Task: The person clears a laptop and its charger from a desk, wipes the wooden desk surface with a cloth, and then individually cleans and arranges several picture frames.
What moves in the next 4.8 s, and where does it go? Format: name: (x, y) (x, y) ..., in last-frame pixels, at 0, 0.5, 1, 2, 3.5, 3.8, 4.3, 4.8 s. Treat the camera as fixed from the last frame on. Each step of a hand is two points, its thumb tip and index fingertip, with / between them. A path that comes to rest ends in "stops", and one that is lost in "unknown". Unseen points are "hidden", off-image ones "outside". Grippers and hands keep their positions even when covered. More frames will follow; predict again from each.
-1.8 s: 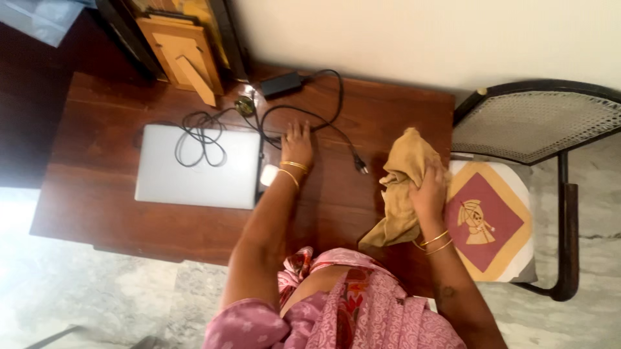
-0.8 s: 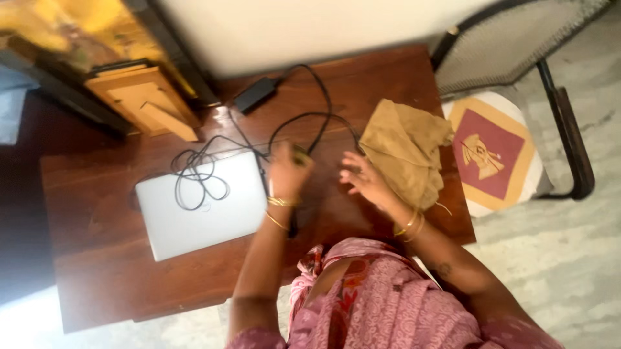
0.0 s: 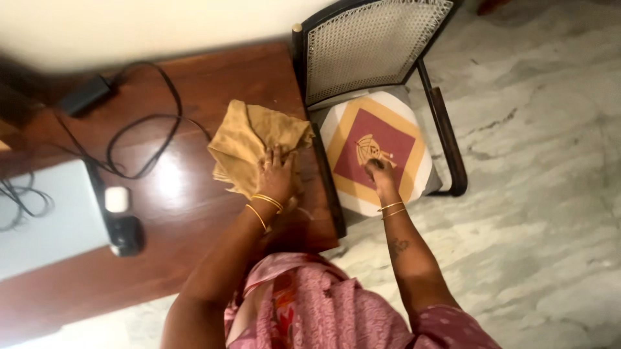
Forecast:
small round dark green jar: (374, 166) (371, 169) (376, 167) (387, 175) stops
black computer mouse: (126, 236) (126, 236) (126, 236) (132, 248) (378, 156) (403, 167) (388, 139) (388, 139)
white earbud case: (117, 199) (117, 199) (117, 199) (115, 221) (381, 176) (408, 181) (407, 169) (407, 158)
left hand: (294, 183)/(291, 152) (296, 174)/(290, 151) (292, 173)/(288, 151) (153, 257)/(122, 243) (304, 182)/(292, 154) (306, 178)/(298, 152) (303, 183)/(296, 155) (301, 175)/(293, 146)
right hand: (363, 162)/(367, 160) (364, 166)/(365, 164) (372, 166)/(379, 150) (144, 219)/(117, 215) (378, 155)/(378, 150) (392, 159)/(401, 164) (394, 159)/(397, 155) (403, 164)/(407, 158)

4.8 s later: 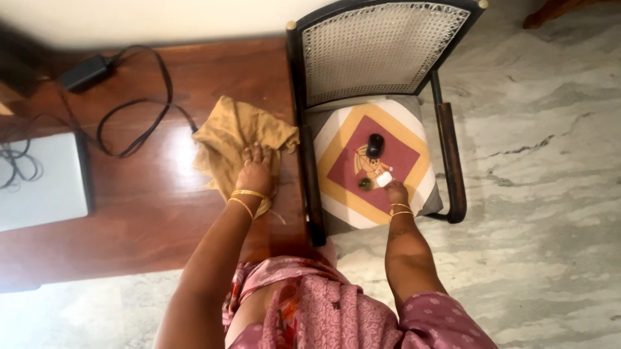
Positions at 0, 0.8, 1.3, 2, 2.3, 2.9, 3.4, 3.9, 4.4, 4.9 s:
white earbud case: (384, 179) (193, 234) stops
silver laptop: (41, 181) (41, 181) (73, 178) (87, 213) (133, 224) (94, 223) (16, 248) stops
black laptop charger with cable: (84, 74) (84, 74) (84, 74) (103, 85) (128, 99) (139, 92) (152, 116) (160, 160) (189, 159) (95, 160)
left hand: (271, 174)/(268, 143) (56, 189)/(8, 182) (19, 188)/outside (53, 227)/(60, 231) (108, 229)/(106, 232) (110, 216)/(107, 228) (118, 208)/(88, 198) (188, 191)/(157, 149) (160, 166)/(171, 152) outside/(8, 165)
right hand: (382, 185)/(389, 180) (184, 168)/(182, 153) (120, 185)/(138, 172) (178, 199)/(192, 194) (222, 224)/(241, 217) (170, 155)/(175, 139) (89, 87)/(96, 80) (79, 100)/(89, 104) (91, 115)/(110, 108) (189, 169)/(204, 133)

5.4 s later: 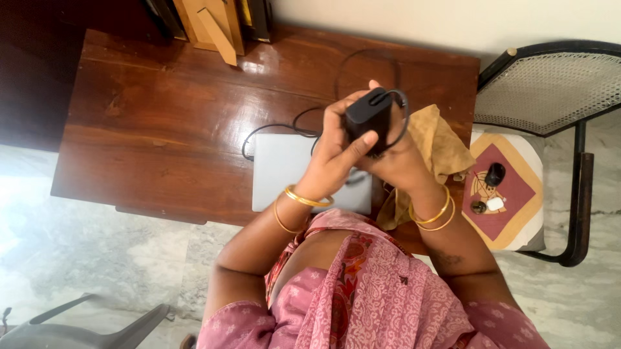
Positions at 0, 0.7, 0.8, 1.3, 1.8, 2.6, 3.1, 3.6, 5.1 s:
black laptop charger with cable: (369, 119) (455, 183) (445, 184) (378, 146) (415, 151) (594, 180) (590, 199) (547, 137) (358, 125)
left hand: (371, 134)/(362, 99) (322, 145)/(320, 131) (302, 136)/(301, 131) (343, 114)/(353, 123) (361, 86)/(379, 88) (368, 170)/(372, 137) (279, 93)/(284, 97) (330, 122)/(339, 129) (364, 117)/(373, 122)
right hand: (346, 160)/(375, 93) (571, 173)/outside (560, 170)/(606, 130) (357, 178)/(361, 132) (400, 184)/(393, 134) outside (619, 188)/outside (507, 145)/(527, 133) outside

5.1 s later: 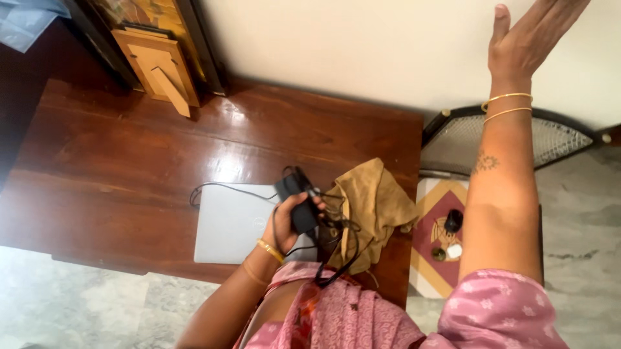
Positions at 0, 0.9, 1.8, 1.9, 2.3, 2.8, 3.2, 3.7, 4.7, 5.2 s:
silver laptop: (252, 224) (252, 224) (262, 251) (263, 252) (274, 248) (277, 250) (271, 251) (278, 249) outside outside
black laptop charger with cable: (297, 202) (161, 263) outside outside (239, 321) (249, 312) (250, 316) (311, 307) outside outside
left hand: (302, 194)/(313, 198) (247, 222)/(260, 210) (251, 258)/(253, 239) (231, 256)/(228, 233) (247, 262)/(224, 242) (231, 235)/(235, 239) (241, 245)/(232, 234) (245, 252)/(231, 230) (470, 310)/(453, 298) (502, 300)/(487, 290)
right hand: (504, 18)/outside (323, 192)/(274, 202) (319, 262)/(328, 249) (325, 260)/(336, 248) (330, 259)/(344, 246) (328, 255)/(340, 245) (329, 253)/(337, 241) (343, 253)/(350, 244) outside outside

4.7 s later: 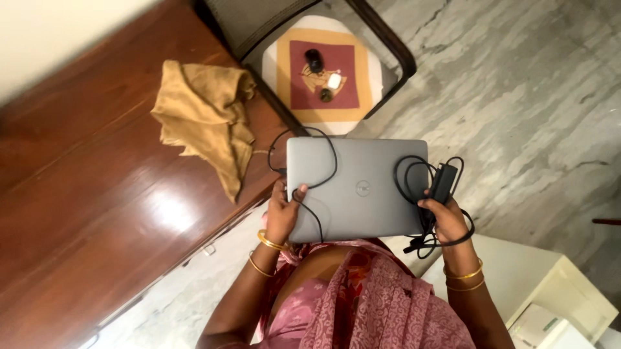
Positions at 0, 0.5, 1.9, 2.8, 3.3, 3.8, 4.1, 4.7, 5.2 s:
tan cleaning cloth: (208, 116) (208, 116) (208, 116) (208, 116) (208, 116) (208, 116) (172, 76) (196, 75) (73, 165)
silver laptop: (359, 189) (390, 151) (314, 109) (299, 105) (283, 44) stops
black laptop charger with cable: (442, 184) (472, 134) (345, 79) (332, 121) (313, 80) stops
left hand: (305, 188)/(296, 186) (337, 156)/(329, 156) (283, 131)/(274, 134) (293, 149)/(276, 147) (272, 172)/(257, 161) (243, 185)/(226, 176) (178, 228)/(149, 222) (118, 203)/(78, 191) (74, 201)/(38, 181)
right hand: (425, 201)/(427, 193) (447, 162)/(447, 154) (345, 108)/(349, 100) (343, 133)/(337, 126) (327, 152)/(326, 141) (202, 128)/(187, 93) (190, 112)/(177, 66) (190, 74)/(207, 42) (86, 181)/(70, 140)

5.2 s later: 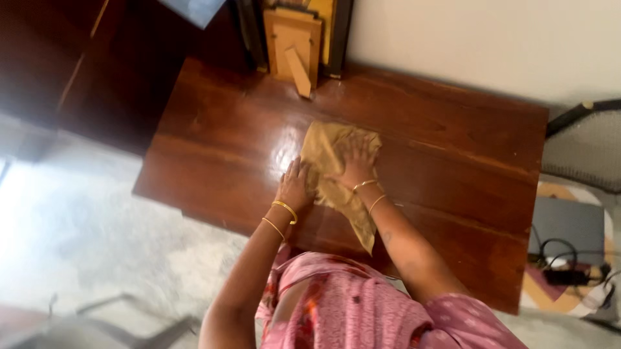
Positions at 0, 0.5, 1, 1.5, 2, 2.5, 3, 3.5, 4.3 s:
tan cleaning cloth: (340, 170) (383, 183) (361, 151) (476, 124) (505, 209) (452, 224) (301, 166) (352, 195) (351, 189)
left hand: (315, 191)/(308, 161) (337, 149)/(337, 122) (341, 148)/(334, 126) (328, 160)/(336, 124) (328, 156)/(335, 119) (341, 164)/(345, 134) (256, 157)/(248, 130) (300, 109)/(282, 66) (304, 57)/(308, 48)
right hand: (327, 179)/(340, 143) (384, 182)/(376, 162) (345, 154)/(344, 129) (466, 109)/(489, 86) (513, 189)/(545, 187) (435, 203)/(469, 196) (278, 162)/(279, 137) (327, 196)/(337, 175) (333, 192)/(343, 172)

